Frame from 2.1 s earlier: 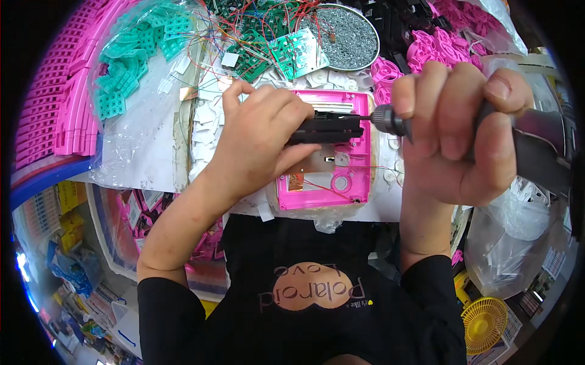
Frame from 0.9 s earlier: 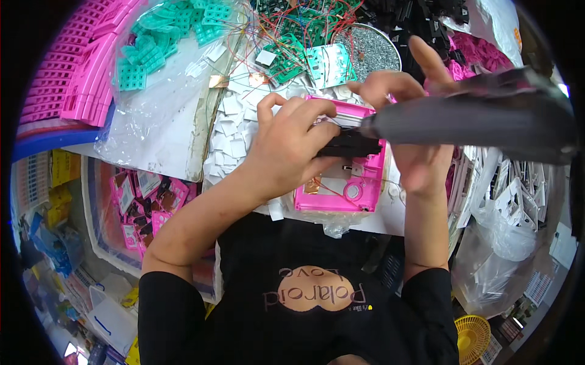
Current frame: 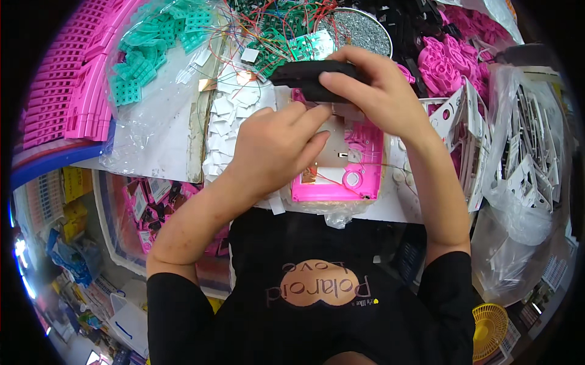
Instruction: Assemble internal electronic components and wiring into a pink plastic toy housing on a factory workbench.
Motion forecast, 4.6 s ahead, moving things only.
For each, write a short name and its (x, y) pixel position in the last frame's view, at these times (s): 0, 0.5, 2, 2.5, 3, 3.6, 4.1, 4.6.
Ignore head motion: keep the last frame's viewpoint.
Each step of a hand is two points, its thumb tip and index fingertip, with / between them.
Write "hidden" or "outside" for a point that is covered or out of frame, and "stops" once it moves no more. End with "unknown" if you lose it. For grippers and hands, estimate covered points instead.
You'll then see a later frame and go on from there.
dark gray electric screwdriver: (530, 57) (530, 57) (530, 57) (530, 57) (496, 35) (539, 129) (535, 133) (485, 70)
black plastic module: (315, 78) (309, 66) (334, 102) (340, 104) (340, 104) (340, 104) (340, 104) (353, 105)
left hand: (319, 138)/(315, 120) (328, 120)/(323, 114) (306, 131)/(319, 96) (360, 46)/(350, 42) (378, 45)/(367, 42) (361, 123)/(363, 117) (367, 117)/(364, 108) (354, 120)/(345, 99)
right hand: (325, 83)/(324, 77) (307, 67)/(314, 59) (360, 118)/(355, 93) (457, 86)/(454, 61) (447, 10)/outside (499, 120)/(482, 31) (496, 119)/(500, 63) (400, 57)/(405, 43)

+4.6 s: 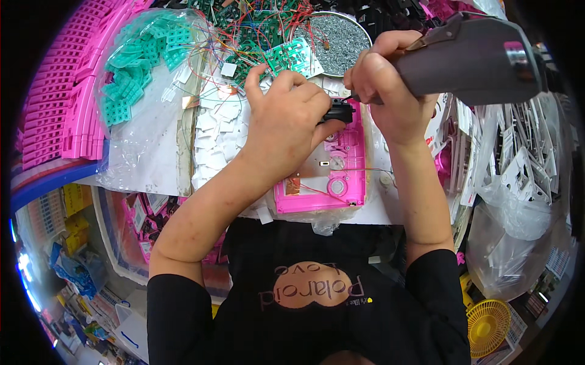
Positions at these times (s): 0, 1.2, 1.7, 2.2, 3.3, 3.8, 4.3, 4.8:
dark gray electric screwdriver: (462, 64) (497, 49) stops
round pink knob: hidden (375, 74) (336, 168) (337, 163) (329, 160) (330, 161) hidden hidden
pink toy housing with keypad grid: hidden hidden hidden hidden hidden hidden (125, 64) (298, 139)
left hand: (335, 127)/(324, 106) (153, 244)/(138, 238) (281, 188)/(288, 142) (324, 202)/(337, 189) (124, 95)/(122, 85) (94, 93)/(89, 91) (103, 131)/(97, 124) (270, 164)/(268, 120)
right hand: (370, 60)/(375, 45) (375, 77)/(377, 64) (355, 179)/(359, 170) (348, 167)/(352, 159) (341, 174)/(338, 165) (339, 177)/(338, 167) (305, 202)/(307, 152) (417, 137)/(422, 104)

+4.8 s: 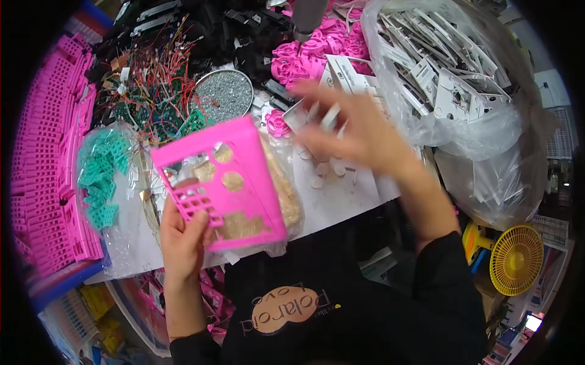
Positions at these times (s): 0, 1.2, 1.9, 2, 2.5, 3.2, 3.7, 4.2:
pink toy housing with keypad grid: (222, 187) (230, 176) (219, 180) (220, 180) (218, 182) (239, 182) (202, 201) (246, 222)
white printed faceplate: (315, 114) (234, 183) (221, 188) (222, 189) (220, 191) (264, 226) hidden hidden
white printed faceplate: hidden (376, 122) (376, 122) (376, 122) (376, 122) (376, 122) (376, 122) (392, 91)
left hand: (206, 215)/(197, 183) (208, 196)/(201, 167) (204, 209)/(173, 177) (204, 210)/(173, 177) (204, 211)/(171, 176) (184, 240)/(155, 185) (137, 208)/(138, 177) (181, 203)/(200, 184)
right hand: (294, 138)/(301, 103) (262, 178)/(255, 143) (250, 178)/(241, 147) (250, 177)/(241, 147) (246, 200)/(240, 148) (306, 234)/(308, 209) (411, 217)/(417, 196) (402, 131)/(404, 109)

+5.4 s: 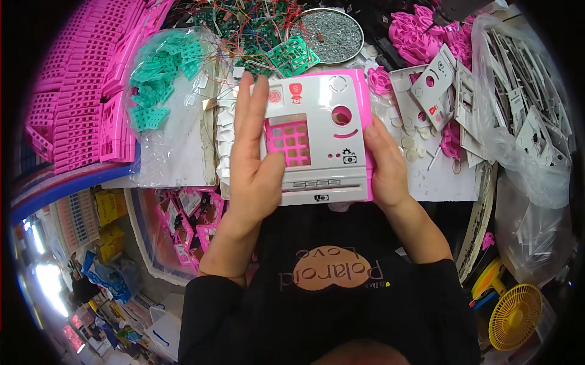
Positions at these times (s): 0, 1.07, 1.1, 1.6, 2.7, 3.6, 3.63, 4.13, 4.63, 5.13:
pink toy housing with keypad grid: (315, 135) (304, 139) (305, 139) (298, 148) (295, 134) (327, 140) (324, 141) (325, 135) stops
white printed faceplate: (313, 139) (296, 167) (297, 168) (292, 173) (295, 151) (323, 143) (322, 145) (323, 138) stops
small white plastic disc: hidden hidden hidden hidden hidden hidden hidden hidden (408, 143) (348, 172)
left hand: (270, 152)/(261, 81) (267, 185)/(236, 123) (267, 186)/(233, 125) (254, 174)/(218, 116) (218, 109)/(245, 101) (288, 133)/(277, 97) (289, 134)/(277, 98) (308, 147)/(314, 116) (323, 174)/(338, 152) (351, 190)/(343, 187)
right hand: (363, 129)/(344, 107) (321, 176)/(315, 134) (323, 175)/(316, 132) (319, 181)/(306, 136) (341, 162)/(331, 141) (377, 129)/(359, 116) (375, 133)/(358, 117) (353, 156)/(352, 117) (411, 149)/(411, 140) (356, 175)/(353, 161)

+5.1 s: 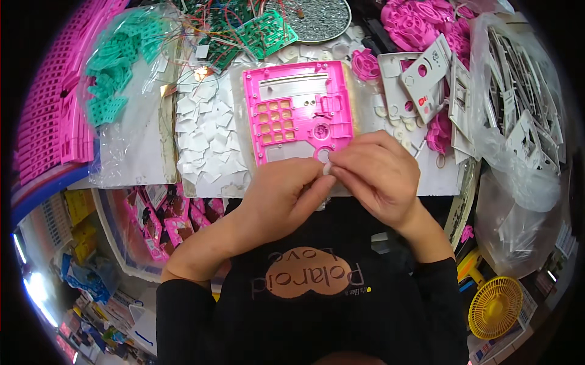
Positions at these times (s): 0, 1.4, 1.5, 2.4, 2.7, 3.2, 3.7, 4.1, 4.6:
dark gray electric screwdriver: hidden hidden hidden (471, 154) (439, 138) (522, 73) hidden hidden hidden
small white plastic disc: (327, 168) (319, 132) stops
left hand: (330, 187)/(320, 184) (326, 24)/(324, 22) (329, 21)/(325, 21) (324, 148)/(325, 134) (321, 151)/(319, 125) (175, 70)/(171, 63) (148, 56)/(141, 60) (245, 164)/(246, 142) (202, 74)/(202, 69)

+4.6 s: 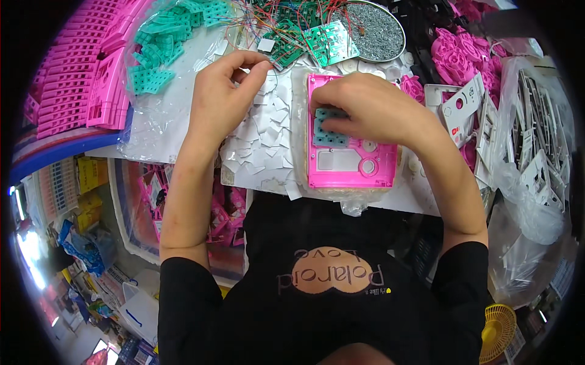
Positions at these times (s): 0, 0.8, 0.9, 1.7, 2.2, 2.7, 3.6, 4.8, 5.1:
green and brown circuit board with wires: (331, 44) (297, 3) outside (226, 75) (189, 120) (206, 115) (206, 101) (220, 114) (303, 156)
left hand: (265, 67)/(264, 62) (335, 40)/(338, 28) outside (165, 132)/(151, 117) (175, 114)/(199, 87) (183, 106)/(213, 97) (187, 101)/(211, 74) (194, 110)/(212, 79) (275, 145)/(290, 112)
right hand: (330, 128)/(322, 107) (333, 187)/(333, 131) (358, 171)/(361, 125) (258, 98)/(258, 93) (296, 101)/(300, 85) (290, 96)/(264, 72) (288, 145)/(294, 132) (393, 225)/(375, 216) (382, 190)/(379, 150)

